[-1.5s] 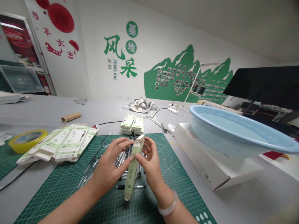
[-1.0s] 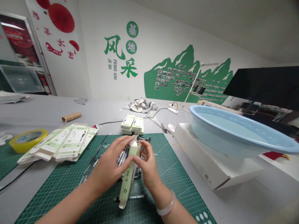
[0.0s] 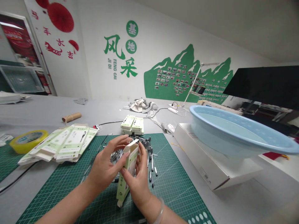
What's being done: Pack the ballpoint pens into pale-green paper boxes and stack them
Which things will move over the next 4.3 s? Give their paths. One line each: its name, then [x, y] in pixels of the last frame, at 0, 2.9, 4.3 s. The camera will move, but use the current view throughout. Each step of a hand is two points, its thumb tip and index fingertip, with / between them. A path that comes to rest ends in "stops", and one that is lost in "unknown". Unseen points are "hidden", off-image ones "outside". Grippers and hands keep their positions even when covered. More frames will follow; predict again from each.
pale-green paper box: [128, 172] [138, 161] [134, 133]
ballpoint pen with black cap: [142, 220] [129, 205] hidden
left hand: [127, 154]/[129, 139] [116, 210]/[119, 213] [122, 139]/[127, 124]
right hand: [123, 170]/[141, 145] [133, 156]/[147, 140] [133, 160]/[143, 141]

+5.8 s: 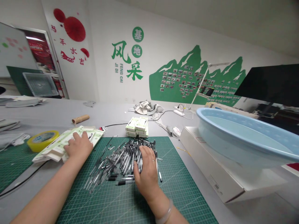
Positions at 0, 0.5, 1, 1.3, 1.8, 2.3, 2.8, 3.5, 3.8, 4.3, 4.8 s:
pale-green paper box: [80, 137] [122, 143] [138, 157] [133, 162] [134, 162] [133, 167] [130, 175] [125, 178] [127, 178] [127, 179] [128, 181]
left hand: [89, 139]/[85, 135] [118, 152]/[122, 139] [134, 170]/[135, 148] [134, 173]/[133, 160] [135, 172]/[129, 160] [135, 162]/[133, 143] [130, 153]/[131, 147] [124, 139]/[132, 139] [129, 147]/[136, 144] stops
right hand: [139, 163]/[140, 148] [138, 159]/[144, 144] [143, 155]/[145, 147] [142, 155]/[145, 146] [143, 152]/[142, 146] [146, 152]/[154, 142] [140, 156]/[144, 144] [127, 173]/[126, 164] [127, 173]/[127, 163] stops

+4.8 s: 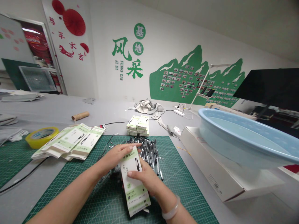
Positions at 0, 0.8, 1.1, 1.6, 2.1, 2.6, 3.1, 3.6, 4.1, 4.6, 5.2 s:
pale-green paper box: [135, 180] [138, 189] [141, 190] [128, 117] [135, 119] stops
pale-green paper box: [88, 142] [88, 142] [88, 142] [88, 142] [88, 142] [93, 135] [113, 141] [134, 162] [137, 168] [136, 172] [137, 178]
left hand: [134, 147]/[141, 143] [122, 176]/[139, 149] [117, 174]/[136, 156] [127, 123]/[120, 116] [132, 120]/[129, 119] [99, 140]/[92, 133] [115, 141]/[115, 131] [136, 162]/[138, 156] [138, 165]/[141, 164] [133, 147]/[135, 141] [133, 149]/[131, 150]
right hand: [130, 173]/[130, 160] [132, 182]/[127, 169] [142, 164]/[125, 175] [148, 150]/[133, 156] [144, 153]/[132, 157] [139, 158]/[129, 160] [138, 159]/[134, 153] [141, 156]/[140, 150] [142, 158]/[138, 150] [138, 162]/[139, 149] [141, 158]/[146, 145]

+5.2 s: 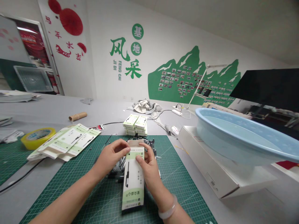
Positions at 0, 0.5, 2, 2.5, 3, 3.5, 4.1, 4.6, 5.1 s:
pale-green paper box: [134, 176] [134, 175] [132, 183] [133, 184] [133, 183] [134, 184] [135, 185] [137, 185] [138, 189]
left hand: [130, 149]/[129, 149] [124, 141]/[124, 136] [125, 149]/[135, 143] [124, 150]/[135, 143] [120, 152]/[135, 143] [121, 151]/[134, 144] [122, 153]/[133, 145] [127, 160]/[135, 142] unknown
right hand: [138, 157]/[143, 144] [133, 173]/[125, 167] [131, 176]/[122, 172] [132, 175]/[122, 171] [134, 173]/[122, 174] [134, 172]/[121, 176] [135, 172]/[121, 177] [136, 170]/[123, 183] [140, 164]/[123, 190]

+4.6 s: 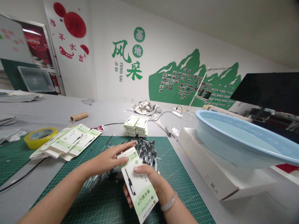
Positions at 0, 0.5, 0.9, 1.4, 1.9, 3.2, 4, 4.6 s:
pale-green paper box: [138, 184] [138, 188] [138, 114] [139, 120] [136, 121] stops
pale-green paper box: [71, 139] [71, 139] [71, 139] [71, 139] [69, 138] [135, 164] [128, 180] [134, 170]
right hand: [137, 170]/[123, 183] [141, 164]/[123, 190] [147, 151]/[130, 157] [144, 155]/[130, 158] [141, 156]/[129, 158] [140, 157]/[143, 147] [142, 169]/[133, 157] [141, 156]/[137, 153]

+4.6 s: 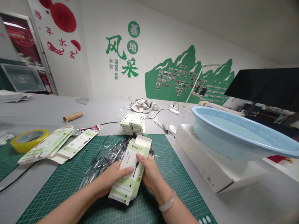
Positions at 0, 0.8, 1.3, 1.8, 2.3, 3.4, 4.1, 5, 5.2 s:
pale-green paper box: [131, 170] [129, 175] [127, 177] [127, 182] [129, 184] [130, 199] [138, 114] [135, 117] [135, 117]
pale-green paper box: [77, 144] [77, 144] [77, 144] [77, 144] [77, 144] [77, 144] [77, 144] [82, 140] [80, 138]
left hand: [134, 168]/[137, 170] [128, 156]/[128, 150] [122, 149]/[121, 139] [117, 143]/[127, 138] [122, 149]/[130, 142] [114, 180]/[126, 169] [132, 115]/[131, 115] [85, 145]/[78, 139] [79, 146]/[78, 141]
right hand: [138, 155]/[134, 152] [138, 155]/[139, 147] [125, 176]/[122, 167] [126, 183]/[120, 172] [125, 183]/[121, 172] [129, 196]/[122, 190] [138, 157]/[127, 164] [131, 164]/[121, 168] [130, 165]/[121, 168]

